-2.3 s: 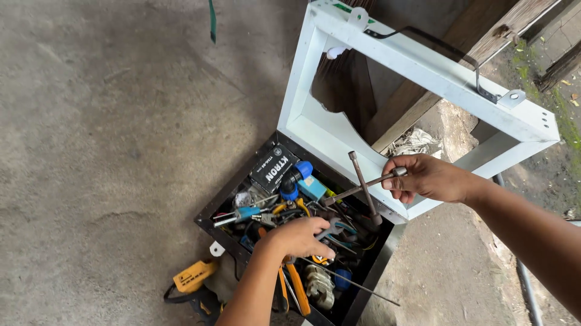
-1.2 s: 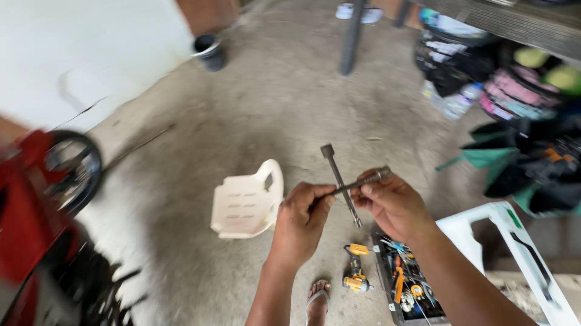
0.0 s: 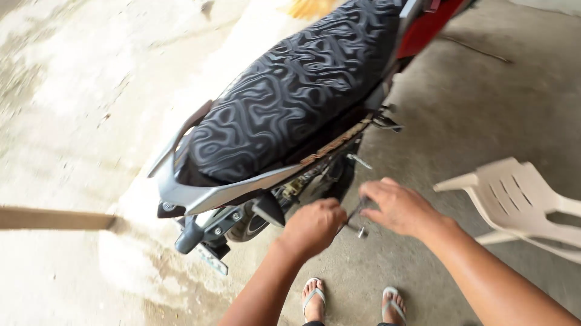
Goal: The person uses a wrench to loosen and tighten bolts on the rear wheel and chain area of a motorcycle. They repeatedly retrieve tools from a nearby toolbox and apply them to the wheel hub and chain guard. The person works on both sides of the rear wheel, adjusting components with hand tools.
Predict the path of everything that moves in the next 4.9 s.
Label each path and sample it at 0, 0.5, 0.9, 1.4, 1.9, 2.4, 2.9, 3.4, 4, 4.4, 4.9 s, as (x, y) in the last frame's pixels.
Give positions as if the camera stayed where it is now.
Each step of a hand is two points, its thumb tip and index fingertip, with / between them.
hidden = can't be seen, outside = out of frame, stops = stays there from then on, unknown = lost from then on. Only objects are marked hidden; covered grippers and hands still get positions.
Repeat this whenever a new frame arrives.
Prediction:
metal cross socket wrench: (352, 216) (305, 157) (271, 101) (277, 93) (282, 85) (288, 78) (284, 76) (286, 75) (288, 72) (290, 70) (291, 68)
left hand: (338, 221)/(339, 223) (287, 174)/(283, 153) (262, 106)/(260, 93) (270, 97)/(275, 83) (276, 94)/(279, 82) (273, 81)/(279, 73) (277, 84)/(278, 82) (286, 74)/(280, 83) (290, 67)/(284, 81) (292, 66)/(286, 80) (293, 63)/(288, 75)
right hand: (366, 218)/(360, 191) (313, 163)/(322, 168) (273, 109)/(278, 113) (290, 103)/(294, 104) (314, 89)/(314, 85) (294, 79)/(296, 77) (289, 78)/(293, 75) (290, 81)/(298, 78) (291, 76)/(300, 74) (295, 78)/(300, 74) (296, 74)/(301, 69)

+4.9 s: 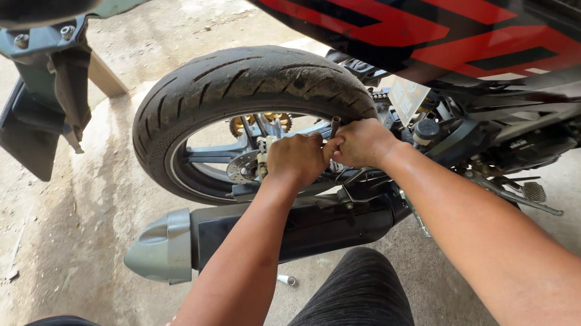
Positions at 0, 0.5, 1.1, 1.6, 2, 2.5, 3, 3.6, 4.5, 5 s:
metal cross socket wrench: (331, 140) (333, 136) (334, 147) (323, 153) (326, 159) (324, 162) (325, 162) (329, 161) (321, 138) (314, 137)
left hand: (338, 139)/(317, 150) (343, 139)/(319, 148) (335, 147)/(324, 145) (319, 164)/(324, 147) (318, 170)/(323, 151) (313, 183)/(312, 161) (319, 174)/(321, 155) (323, 170)/(316, 153) (323, 144)/(307, 148) (313, 143)/(308, 137)
right hand: (334, 152)/(346, 148) (337, 145)/(350, 146) (330, 164)/(346, 158) (319, 162)/(330, 167) (318, 173)/(332, 165) (325, 178)/(335, 174) (322, 169)/(335, 175) (323, 173)/(338, 172) (325, 148)/(334, 138) (328, 146)/(321, 136)

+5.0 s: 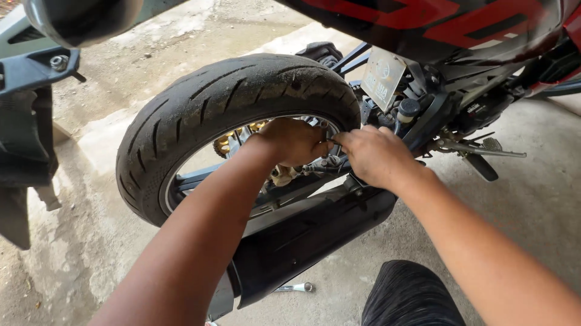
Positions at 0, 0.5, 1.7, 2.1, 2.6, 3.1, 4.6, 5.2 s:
metal cross socket wrench: (329, 139) (333, 142) (328, 141) (353, 131) (341, 138) (339, 132) (344, 132) (339, 142)
left hand: (331, 146)/(320, 140) (328, 148)/(315, 146) (339, 146)/(325, 123) (349, 150)/(336, 139) (350, 140)/(336, 142) (347, 140)/(339, 137) (346, 140)/(332, 140) (345, 152)/(344, 146)
right hand: (347, 146)/(335, 137) (341, 159)/(336, 147) (337, 152)/(352, 147) (361, 137)/(360, 130) (362, 137)/(363, 131) (362, 143)/(366, 139) (356, 129)/(355, 119) (356, 161)/(374, 159)

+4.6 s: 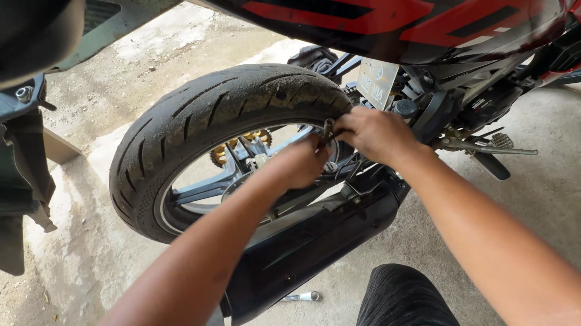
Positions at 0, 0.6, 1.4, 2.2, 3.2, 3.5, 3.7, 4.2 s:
metal cross socket wrench: (326, 139) (318, 151) (320, 148) (321, 144) (319, 150) (318, 145) (313, 157) (314, 156)
left hand: (328, 148)/(315, 148) (325, 161)/(325, 155) (325, 160)/(325, 154) (332, 152)/(322, 152) (324, 156)/(313, 156) (319, 155)/(313, 153) (322, 163)/(310, 164) (322, 161)/(311, 161)
right hand: (337, 137)/(337, 126) (334, 172)/(355, 169) (332, 175)/(353, 171) (335, 143)/(334, 136) (332, 143)/(331, 131) (338, 145)/(338, 138) (338, 159)/(341, 154) (330, 148)/(328, 144)

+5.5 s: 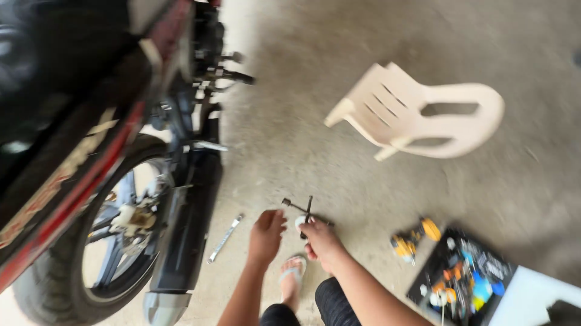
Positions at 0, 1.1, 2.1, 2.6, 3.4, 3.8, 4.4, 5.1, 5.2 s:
metal cross socket wrench: (308, 214) outside hidden hidden hidden hidden hidden hidden hidden
orange-handled pliers: (449, 292) (449, 292) (449, 292) (429, 289) (463, 299) (457, 297) stops
orange and black screwdriver: hidden (445, 277) (445, 277) (432, 270) (447, 279) stops
left hand: (280, 211)/(283, 212) (484, 300)/(478, 301) (434, 277)/(427, 272) (439, 311)/(433, 301) (432, 308)/(420, 290) (427, 302)/(417, 289) (427, 301)/(417, 292) (431, 299)/(422, 289) (433, 299)/(423, 290)
right hand: (300, 226)/(299, 228) outside (442, 295)/(441, 290) (429, 293)/(424, 284) (446, 302)/(449, 303) (422, 281)/(419, 277) (421, 279)/(420, 276) (428, 283)/(425, 282) (433, 284)/(430, 282)

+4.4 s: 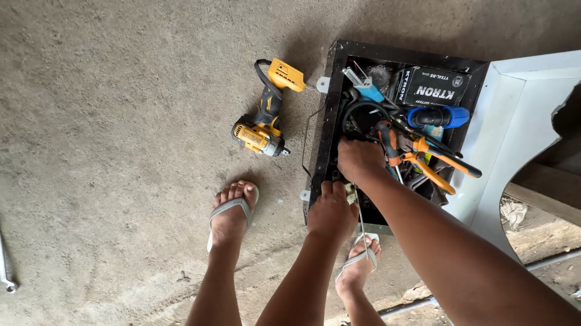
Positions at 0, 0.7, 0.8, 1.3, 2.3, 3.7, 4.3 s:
left hand: (355, 205)/(336, 193) (349, 213)/(332, 195) (348, 218)/(330, 199) unknown
right hand: (347, 158)/(346, 153) (351, 169)/(351, 164) (356, 171)/(355, 164) unknown

